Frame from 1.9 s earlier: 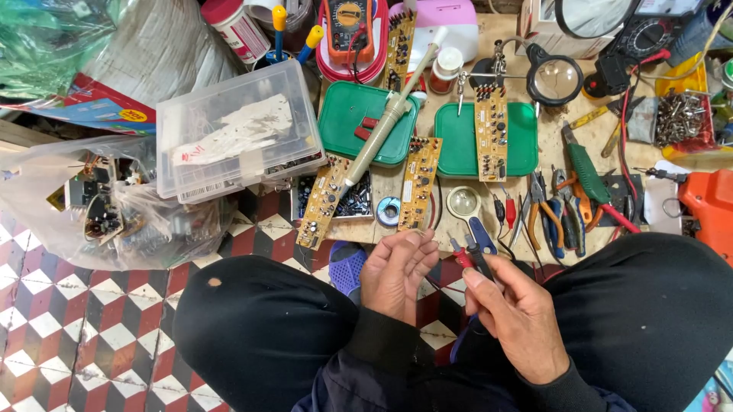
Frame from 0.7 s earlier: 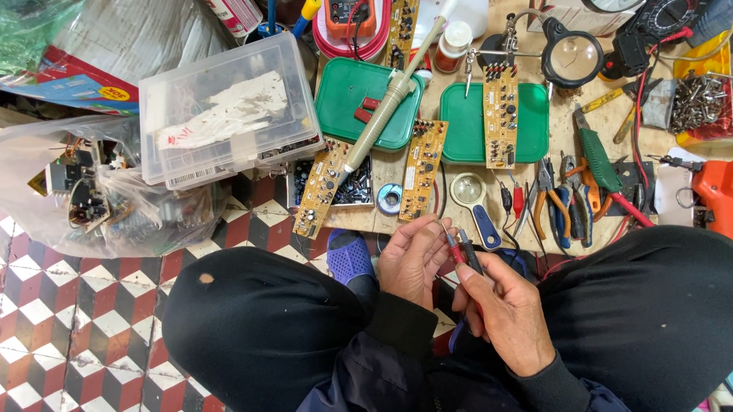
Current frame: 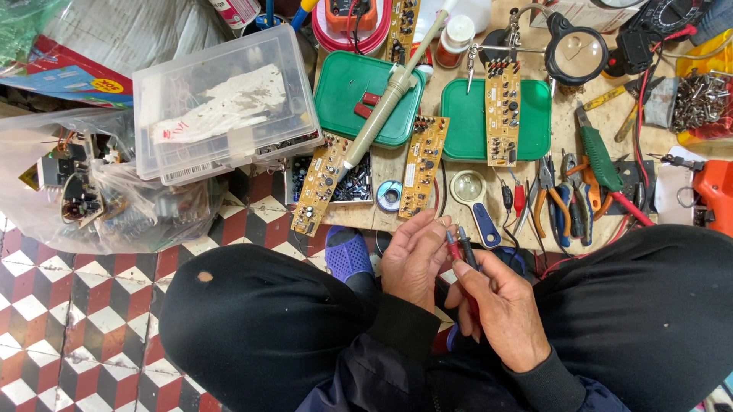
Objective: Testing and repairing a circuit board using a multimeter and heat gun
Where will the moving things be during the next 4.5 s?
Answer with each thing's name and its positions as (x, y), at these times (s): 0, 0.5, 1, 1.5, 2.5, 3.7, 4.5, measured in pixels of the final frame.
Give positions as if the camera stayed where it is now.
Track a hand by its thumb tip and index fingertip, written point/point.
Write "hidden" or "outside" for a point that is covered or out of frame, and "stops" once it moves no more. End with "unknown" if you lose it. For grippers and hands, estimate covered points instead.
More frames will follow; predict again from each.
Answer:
red multimeter probe: (455, 252) (446, 266) (437, 265) (436, 269) (435, 280) hidden hidden
black multimeter probe: (468, 254) (491, 237) (462, 233) (449, 236) hidden hidden hidden
left hand: (435, 233)/(430, 213) (436, 239)/(425, 215) (434, 240)/(421, 216) (438, 241)/(423, 217) (432, 247)/(422, 228) (424, 248)/(418, 232) (414, 246)/(421, 233)
right hand: (463, 268)/(449, 268) (490, 264)/(490, 228) (465, 246)/(453, 214) (455, 249)/(447, 221) (453, 256)/(446, 242) (439, 263)/(425, 242) (447, 266)/(435, 242)

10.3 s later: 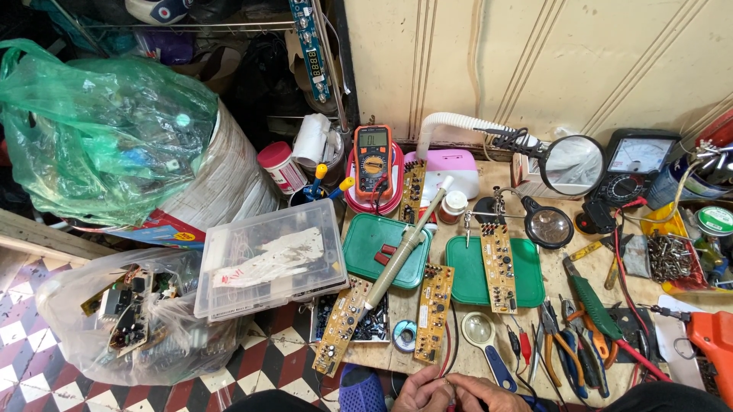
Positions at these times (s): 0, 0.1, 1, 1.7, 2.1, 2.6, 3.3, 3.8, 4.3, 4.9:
red multimeter probe: hidden hidden (412, 335) (434, 304) (443, 307) (439, 305) (432, 335) (431, 345) stops
black multimeter probe: hidden hidden (429, 182) (382, 149) (374, 152) (376, 150) (434, 301) (434, 312) (429, 309) hidden
left hand: (445, 391)/(435, 373) (445, 390)/(435, 374) (391, 316)/(380, 306) (415, 293)/(404, 283) (428, 298)/(417, 289) (424, 293)/(415, 285) (418, 304)/(407, 288) (424, 310)/(407, 295) stops
right hand: (461, 395)/(452, 381) (462, 395)/(450, 381) (412, 186)/(417, 186) (378, 153)/(378, 146) (378, 156)/(375, 149) (371, 154)/(370, 139) (444, 305)/(435, 289) (436, 316)/(420, 298) (430, 314)/(414, 297) (429, 316)/(414, 301)

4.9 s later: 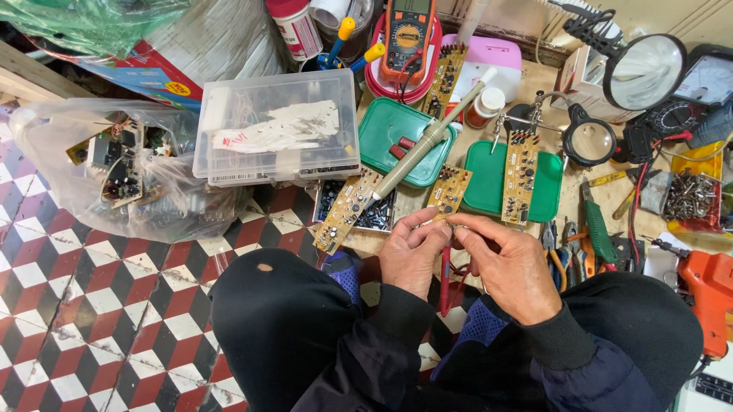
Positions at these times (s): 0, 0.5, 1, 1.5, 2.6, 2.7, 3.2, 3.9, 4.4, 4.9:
red multimeter probe: (446, 265) (447, 277) (443, 281) (443, 284) (443, 285) (443, 285) (443, 286) (442, 282) (443, 276) (434, 266)
black multimeter probe: hidden hidden hidden hidden hidden hidden hidden hidden (457, 246) (480, 258)
left hand: (448, 232)/(431, 211) (440, 251)/(432, 228) (438, 256)/(428, 239) (439, 258)/(428, 241) (438, 262)/(429, 243) (439, 262)/(429, 242) (440, 260)/(429, 240) (439, 256)/(429, 236) (448, 246)/(434, 228) (433, 233)/(432, 227)
right hand: (458, 236)/(445, 219) (463, 254)/(452, 240) (462, 257)/(449, 247) (463, 260)/(448, 249) (464, 262)/(449, 251) (463, 262)/(448, 251) (464, 261)/(449, 249) (464, 257)/(450, 244) (463, 242)/(448, 228) (472, 236)/(464, 219)

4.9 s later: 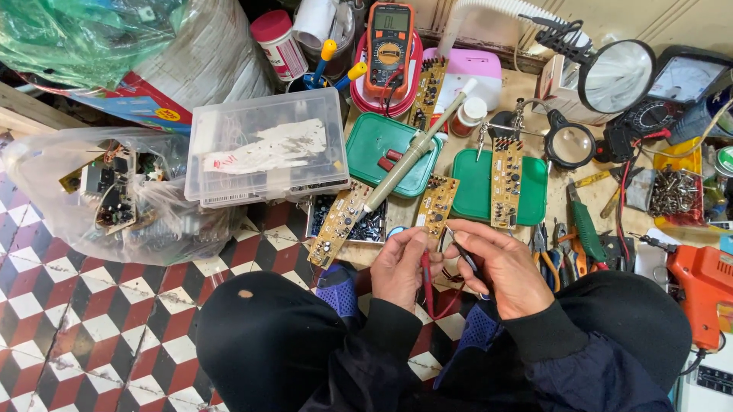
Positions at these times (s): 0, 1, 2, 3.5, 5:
red multimeter probe: (426, 269) (405, 260) (394, 259) (417, 267) (395, 240)
black multimeter probe: (467, 259) (469, 278) (461, 268) (459, 290) (472, 260)
tiny electronic component: (446, 230) hidden hidden hidden (456, 217)
left hand: (423, 237)/(422, 231) (435, 244)/(434, 238) (426, 240)/(419, 229) (427, 270)/(433, 225) (429, 222)/(420, 201)
right hand: (459, 238)/(450, 222) (459, 252)/(444, 239) (462, 256)/(452, 237) (443, 264)/(420, 256) (472, 235)/(460, 218)

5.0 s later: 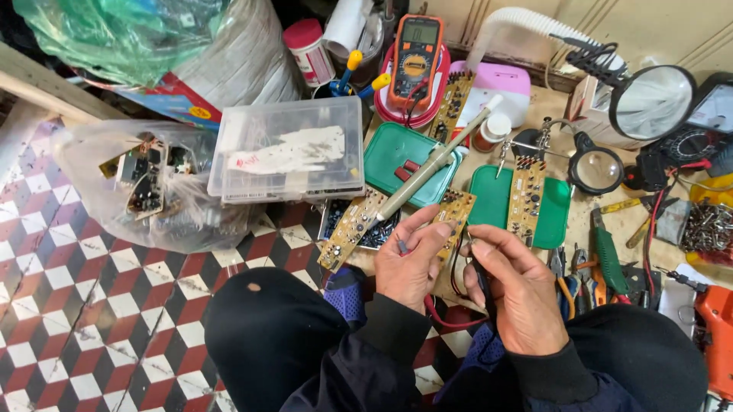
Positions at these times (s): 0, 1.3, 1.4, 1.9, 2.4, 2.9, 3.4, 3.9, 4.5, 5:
red multimeter probe: (404, 248) (411, 260) (412, 260) (413, 260) (420, 259) (421, 258) (409, 277) (411, 283) (416, 280) (418, 283)
black multimeter probe: (481, 275) (475, 271) (476, 271) (476, 275) (478, 276) (481, 271) (488, 264) stops
tiny electronic component: (467, 230) (460, 233) (460, 233) (460, 236) (461, 236) (463, 233) (480, 230) stops
left hand: (440, 233)/(432, 211) (451, 243)/(439, 217) (451, 243)/(440, 219) (452, 245)/(440, 216) (454, 240)/(451, 215) (452, 240)/(450, 212) (404, 239)/(423, 229) (413, 239)/(428, 227) (416, 248)/(429, 235) (419, 250)/(433, 241)
right hand: (482, 249)/(471, 231) (476, 247)/(463, 229) (475, 246)/(463, 228) (476, 249)/(461, 234) (473, 246)/(465, 232) (480, 244)/(471, 229) (489, 240)/(482, 225) (496, 242)/(486, 224) stops

